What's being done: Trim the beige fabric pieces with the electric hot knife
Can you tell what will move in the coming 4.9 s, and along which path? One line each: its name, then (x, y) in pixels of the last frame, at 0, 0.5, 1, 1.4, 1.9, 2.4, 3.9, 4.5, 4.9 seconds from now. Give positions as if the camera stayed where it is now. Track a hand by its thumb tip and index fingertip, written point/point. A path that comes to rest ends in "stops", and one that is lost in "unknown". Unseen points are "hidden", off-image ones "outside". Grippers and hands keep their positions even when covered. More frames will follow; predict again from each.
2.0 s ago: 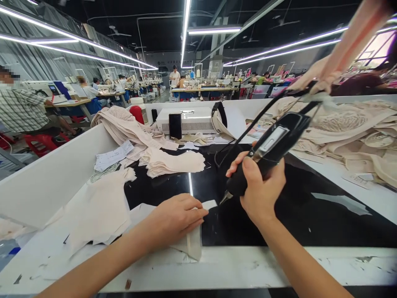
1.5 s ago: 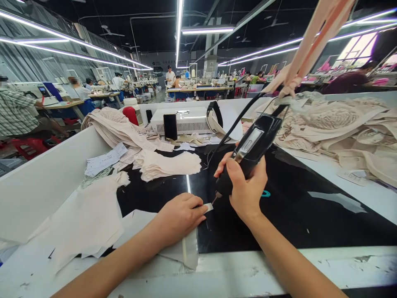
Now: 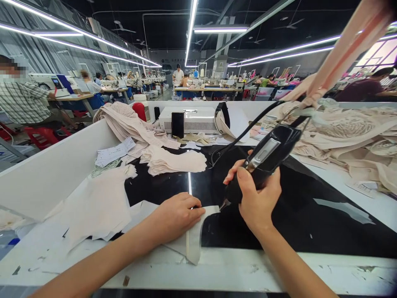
black electric hot knife: (265, 159) (269, 157) (253, 154) (264, 154) (264, 156) (271, 156) (279, 174) (271, 178) (273, 167)
beige fabric piece: (189, 238) (192, 241) (194, 242) (193, 241) (192, 241) (193, 240) (172, 204) (168, 205) (169, 205)
left hand: (200, 215)/(202, 217) (203, 217)/(205, 217) (204, 218)/(207, 216) (204, 217)/(206, 217) (204, 217)/(207, 215) (204, 216)/(207, 215) (185, 212)/(195, 219) (201, 242)/(205, 221) (205, 254)/(208, 220)
right hand: (233, 164)/(246, 166) (237, 160)/(251, 156) (224, 160)/(237, 156) (234, 159)/(251, 154) (235, 161)/(249, 153) (237, 163)/(254, 156) (232, 182)/(251, 184) (226, 185)/(246, 188) (232, 173)/(246, 176)

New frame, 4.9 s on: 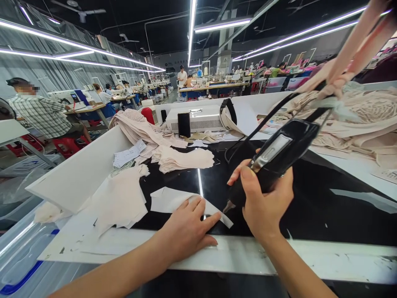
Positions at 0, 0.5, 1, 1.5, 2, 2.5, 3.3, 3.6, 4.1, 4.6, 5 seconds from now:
black electric hot knife: (276, 156) (254, 154) (253, 156) (256, 157) (257, 159) (258, 153) (244, 151) (243, 148) (236, 147) (267, 156) (276, 163)
beige fabric piece: (180, 200) (180, 200) (178, 199) (178, 198) (177, 198) (179, 199) (180, 200) (180, 199) (178, 198) (197, 206) (202, 207)
left hand: (218, 246)/(218, 214) (220, 248)/(220, 215) (214, 242)/(215, 216) (210, 227)/(208, 214) (206, 233)/(208, 217) (212, 243)/(212, 219) (214, 243)/(214, 218) (215, 244)/(215, 218) (206, 225)/(209, 210) (190, 213)/(192, 223) (198, 221)/(198, 227)
right hand: (236, 164)/(252, 167) (224, 161)/(239, 165) (221, 164)/(237, 165) (220, 168)/(235, 167) (219, 171)/(235, 170) (225, 162)/(240, 164) (216, 159)/(230, 160) (216, 157)/(229, 158) (212, 155)/(224, 156) (234, 163)/(247, 156) (237, 173)/(250, 163)

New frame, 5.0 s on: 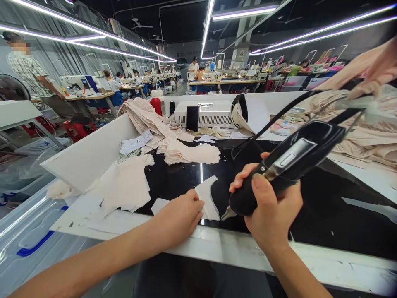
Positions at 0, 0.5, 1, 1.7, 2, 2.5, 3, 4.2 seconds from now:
black electric hot knife: (290, 161) (282, 162) (282, 162) (281, 159) (281, 160) (282, 160) (280, 161) (259, 148)
beige fabric piece: (203, 200) (195, 195) (198, 194) (198, 193) (198, 192) (198, 192) (199, 194) (201, 197)
left hand: (198, 212)/(198, 218) (205, 217)/(208, 227) (208, 219)/(215, 220) (206, 220)/(214, 218) (206, 218)/(215, 217) (205, 218)/(213, 216) (206, 220)/(212, 215) (209, 222)/(215, 216)
right hand: (247, 168)/(260, 161) (241, 171)/(253, 168) (241, 172)/(253, 162) (240, 166)/(255, 157) (238, 169)/(254, 159) (237, 170)/(254, 159) (238, 167)/(256, 158) (226, 154)/(244, 148)

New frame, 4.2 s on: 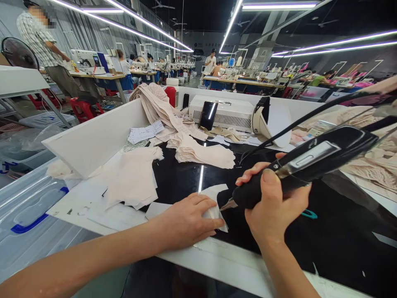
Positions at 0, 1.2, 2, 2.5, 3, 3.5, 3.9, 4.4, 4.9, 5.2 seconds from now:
black electric hot knife: (304, 164) (364, 185) (322, 170) (317, 174) (324, 174) (319, 174) (322, 171) (303, 164) (298, 157) (288, 154)
beige fabric piece: (209, 201) (194, 245) (199, 249) (203, 248) (196, 242) stops
left hand: (215, 230)/(222, 224) (209, 232)/(215, 227) (211, 235)/(216, 227) (215, 230)/(218, 222) (201, 203)/(213, 210) (192, 207)/(213, 220) (192, 208)/(214, 220) (195, 209)/(216, 221) (196, 209)/(217, 220) (195, 207)/(217, 217)
right hand: (258, 164)/(277, 160) (261, 181)/(272, 181) (262, 170)/(277, 162) (258, 174)/(273, 166) (260, 175)/(277, 166) (261, 176)/(279, 166) (261, 170)/(282, 165) (258, 165)/(273, 162) (255, 159)/(273, 158) (250, 156)/(263, 160)

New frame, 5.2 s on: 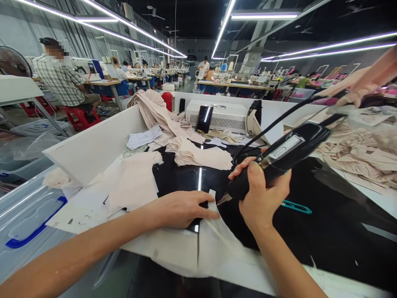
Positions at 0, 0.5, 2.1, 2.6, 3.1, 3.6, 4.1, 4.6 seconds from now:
black electric hot knife: (280, 156) (326, 151) (333, 159) stops
beige fabric piece: (200, 248) (191, 233) (227, 256) (227, 261) (213, 266) (212, 269) (208, 263) (206, 263)
teal-handled thread snips: (295, 206) (295, 206) hidden hidden hidden (255, 255) (262, 270) (254, 268)
left hand: (196, 210)/(218, 218) (205, 204)/(207, 209) (233, 235)/(216, 215) (255, 255)/(230, 233) (269, 280)/(226, 242) (267, 286)/(230, 254) (253, 276)/(226, 253) (242, 270)/(227, 256)
right hand: (247, 158)/(259, 161) (258, 166)/(270, 155) unknown

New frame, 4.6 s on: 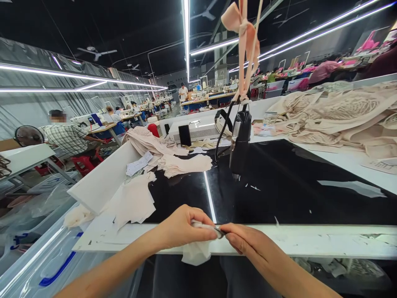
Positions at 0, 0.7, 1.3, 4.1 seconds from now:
beige fabric piece: (197, 247) (196, 250) (196, 251) (186, 151)
teal-handled thread snips: (221, 232) (220, 232) (221, 234) (267, 190)
left hand: (222, 241)/(216, 239) (221, 241)/(217, 241) (224, 244)/(219, 244) (173, 153)/(172, 154)
right hand: (223, 228)/(210, 235) (223, 229)/(211, 238) (223, 229)/(216, 245) (202, 152)/(196, 152)

